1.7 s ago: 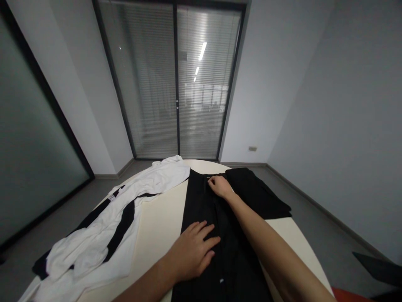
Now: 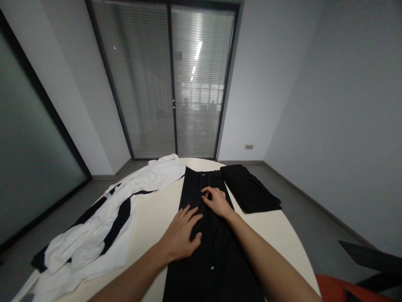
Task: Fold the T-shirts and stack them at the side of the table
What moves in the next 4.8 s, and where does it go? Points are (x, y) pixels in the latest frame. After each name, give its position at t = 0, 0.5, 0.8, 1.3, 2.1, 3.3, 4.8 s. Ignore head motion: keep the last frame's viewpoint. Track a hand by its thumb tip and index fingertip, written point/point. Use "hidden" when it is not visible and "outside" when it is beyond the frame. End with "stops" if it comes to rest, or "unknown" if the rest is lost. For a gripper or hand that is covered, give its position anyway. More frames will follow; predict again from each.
black T-shirt: (211, 235) (209, 234) (207, 232) (205, 229) (205, 222) (205, 219) (202, 218)
left hand: (198, 236)/(203, 216) (199, 233)/(203, 215) (200, 234)/(202, 217) (199, 237)/(201, 217) (200, 246)/(204, 221) unknown
right hand: (203, 197)/(202, 193) (204, 197)/(206, 187) (204, 201)/(206, 189) (208, 201)/(208, 192) (206, 202)/(208, 193) (213, 255)/(207, 257) outside/(200, 286)

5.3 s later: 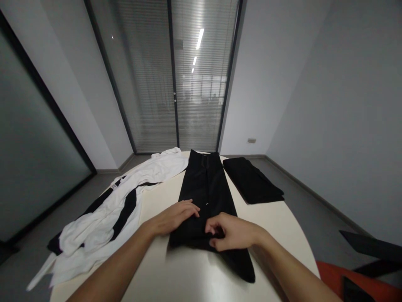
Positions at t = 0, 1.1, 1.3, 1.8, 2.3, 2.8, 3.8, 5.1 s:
black T-shirt: (207, 204) (207, 194) (207, 193) (209, 204) (208, 206) (209, 203) (211, 210) (211, 215)
left hand: (196, 210)/(200, 219) (192, 201)/(195, 197) (185, 206)/(193, 198) (193, 213)/(197, 212) (193, 212)/(194, 215) (192, 198)/(194, 198) (195, 204)/(195, 194) (189, 206)/(188, 186)
right hand: (213, 248)/(210, 241) (225, 207)/(215, 192) (220, 205)/(214, 196) (224, 220)/(214, 210) (223, 222)/(211, 210) (221, 202)/(213, 193) (213, 202)/(212, 200) (209, 195)/(208, 191)

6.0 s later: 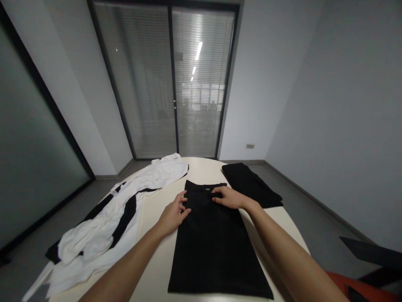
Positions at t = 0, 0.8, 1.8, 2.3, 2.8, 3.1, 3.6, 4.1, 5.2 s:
black T-shirt: (213, 234) (212, 228) (211, 223) (211, 222) (210, 217) (211, 211) (209, 206) (210, 208) (211, 246)
left hand: (189, 209)/(186, 192) (186, 206)/(190, 195) (185, 202)/(189, 193) (206, 226)/(207, 206) (206, 230)/(209, 210) (208, 231)/(211, 214) (205, 237)/(209, 212) (201, 240)/(204, 238) (194, 216)/(196, 204)
right hand: (213, 199)/(211, 198) (226, 191)/(225, 182) (229, 191)/(224, 188) (223, 195)/(222, 189) (216, 201)/(217, 192) (216, 197)/(217, 189) (211, 207)/(209, 194) (211, 212)/(206, 200) (222, 199)/(220, 192)

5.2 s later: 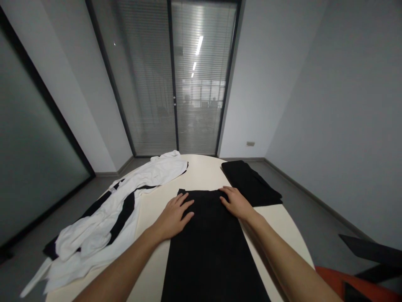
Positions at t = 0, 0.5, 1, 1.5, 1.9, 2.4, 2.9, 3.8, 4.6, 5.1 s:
black T-shirt: (209, 243) (210, 242) (211, 240) (210, 242) (208, 237) (204, 221) (205, 229) (202, 210) (203, 207) (203, 201)
left hand: (192, 213)/(195, 202) (182, 201)/(184, 192) (181, 200)/(177, 184) (181, 197)/(180, 190) (183, 190)/(181, 188) (181, 195)/(181, 192) (177, 232)/(183, 223) (176, 229)/(184, 217) (177, 217)/(182, 212) (179, 212)/(185, 207)
right hand: (221, 197)/(219, 189) (225, 191)/(222, 188) (222, 192)/(220, 185) (221, 194)/(219, 191) (224, 188)/(224, 185) (232, 198)/(231, 193) (234, 225)/(231, 218) (229, 217)/(224, 210) (228, 220)/(226, 213) (225, 216)/(220, 208)

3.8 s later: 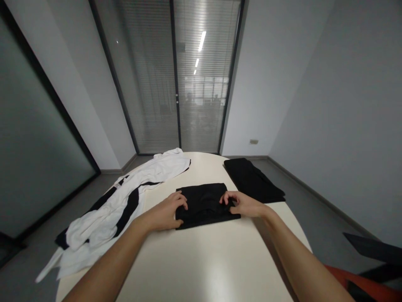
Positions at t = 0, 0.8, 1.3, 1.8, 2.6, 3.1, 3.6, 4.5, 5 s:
black T-shirt: (205, 206) (205, 203) (206, 197) (204, 195) (204, 196) (203, 196) (203, 198) (203, 209) (200, 211)
left hand: (179, 223)/(187, 212) (180, 212)/(185, 208) (182, 208)/(187, 203) (184, 204)/(186, 201) (186, 210)/(188, 207) (183, 209)/(188, 208) (193, 204)/(189, 209) (196, 224)/(201, 199) (195, 223)/(195, 199)
right hand: (231, 213)/(226, 206) (230, 216)/(228, 209) (227, 212)/(223, 204) (208, 212)/(202, 196) (208, 211)/(204, 198) (210, 208)/(207, 203) (209, 217)/(204, 208) (206, 204)/(207, 188) (210, 227)/(206, 200)

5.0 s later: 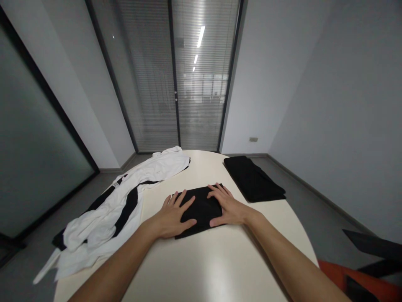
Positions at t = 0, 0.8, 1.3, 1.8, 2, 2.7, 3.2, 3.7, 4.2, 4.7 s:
black T-shirt: (200, 210) (207, 202) (215, 208) (216, 207) (215, 205) (227, 189) (243, 167) (254, 174) stops
left hand: (195, 222)/(195, 197) (202, 214)/(201, 201) (206, 226)/(212, 205) (208, 223)/(210, 200) (208, 222)/(208, 199) (205, 215)/(201, 196) (205, 215)/(201, 196) (205, 214)/(202, 196) (205, 214)/(203, 197) (190, 201)/(187, 189)
right hand: (210, 226)/(206, 198) (217, 189)/(225, 199) (221, 192)/(229, 198) (223, 190)/(227, 195) (223, 189)/(229, 193) (230, 172)/(234, 173) (245, 150)/(247, 151) (262, 166)/(264, 162) (234, 168)/(242, 164) (219, 178)/(220, 175)

